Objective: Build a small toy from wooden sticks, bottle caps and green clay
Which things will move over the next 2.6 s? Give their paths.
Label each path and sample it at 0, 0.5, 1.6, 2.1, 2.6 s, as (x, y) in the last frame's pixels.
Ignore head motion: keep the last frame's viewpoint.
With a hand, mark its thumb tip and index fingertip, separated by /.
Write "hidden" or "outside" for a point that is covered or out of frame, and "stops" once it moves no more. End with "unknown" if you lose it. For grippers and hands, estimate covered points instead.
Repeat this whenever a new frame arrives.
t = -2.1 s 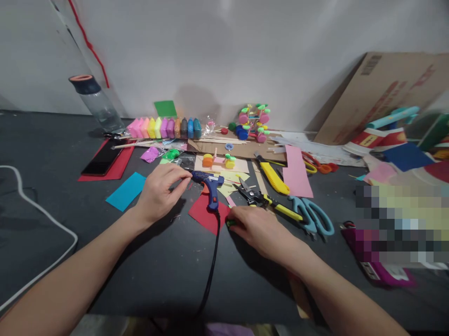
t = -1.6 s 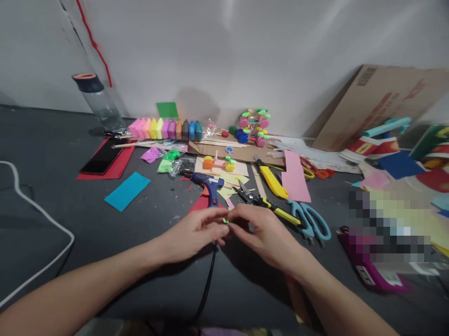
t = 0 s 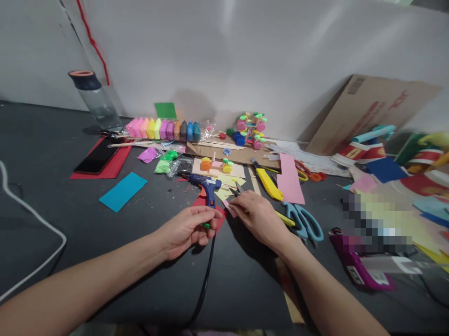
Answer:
small piece of green clay: (207, 226) (214, 223) (209, 207) (203, 203) (201, 204)
left hand: (220, 212)/(222, 217) (222, 212)/(228, 219) (210, 208)/(217, 201) (211, 202)/(215, 199) (203, 194)/(215, 200)
right hand: (230, 205)/(229, 209) (231, 211)/(217, 212) (224, 214)/(216, 204) (229, 209)/(222, 205) (230, 208)/(223, 205)

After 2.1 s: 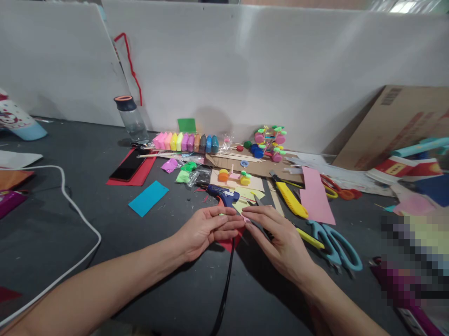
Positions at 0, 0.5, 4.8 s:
left hand: (230, 216)/(235, 212) (222, 206)/(235, 214) unknown

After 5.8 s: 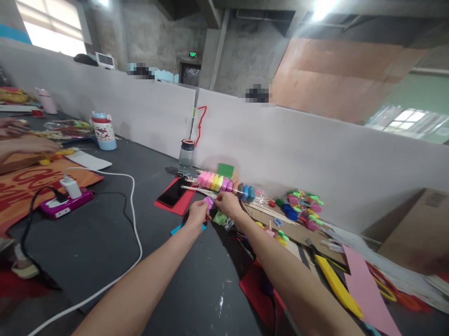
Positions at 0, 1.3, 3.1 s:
plastic bag of purple clay: (208, 203) (222, 204) (223, 210)

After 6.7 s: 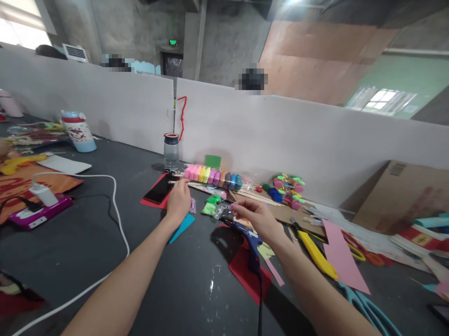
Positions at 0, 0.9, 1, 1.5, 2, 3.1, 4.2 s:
small piece of green clay: hidden hidden hidden (237, 229) hidden hidden (311, 273)
plastic bag of purple clay: (192, 205) (206, 209) stops
left hand: (194, 182)/(192, 179) (232, 211)/(237, 212) (231, 211)/(236, 212) (240, 221)/(245, 220) (241, 216)/(258, 215) unknown
right hand: (231, 205)/(228, 204) (233, 221)/(230, 219) (233, 226)/(227, 219) (236, 232)/(235, 208) (227, 238)/(235, 203) (331, 293)/(303, 197) (331, 276)/(314, 197)

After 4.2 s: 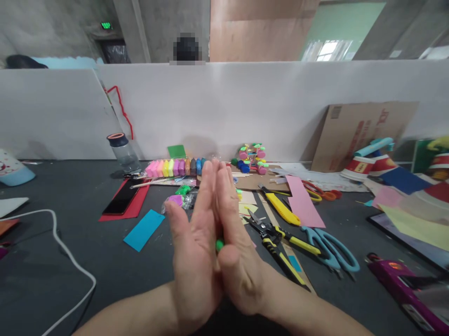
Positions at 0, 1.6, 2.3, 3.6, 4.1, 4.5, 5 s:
toy of sticks, bottle caps and clay: (239, 195) (239, 195) (239, 195) (239, 195) (230, 196) (223, 196) (232, 208)
left hand: (169, 199)/(221, 164) (172, 187)/(195, 169) (205, 190)/(206, 175) (211, 185)/(212, 185) (209, 191)/(208, 189) unknown
right hand: (229, 244)/(227, 161) (209, 253)/(210, 165) (200, 224)/(194, 167) (242, 194)/(244, 187) unknown

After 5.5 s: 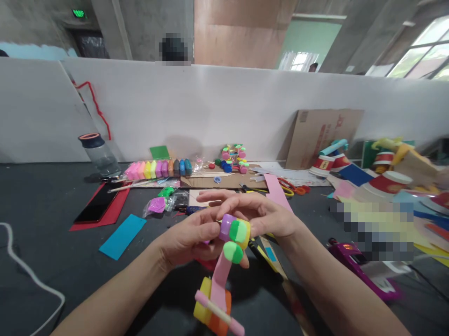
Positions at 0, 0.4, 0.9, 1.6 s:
toy of sticks, bottle caps and clay: (223, 269) (224, 251) (211, 216) (197, 241)
left hand: (225, 225)/(225, 210) (226, 219)/(241, 218) (201, 180)/(213, 182) (182, 211)/(196, 209)
right hand: (249, 234)/(223, 220) (246, 219)/(218, 196) (244, 216)/(250, 221) (260, 205)/(263, 200)

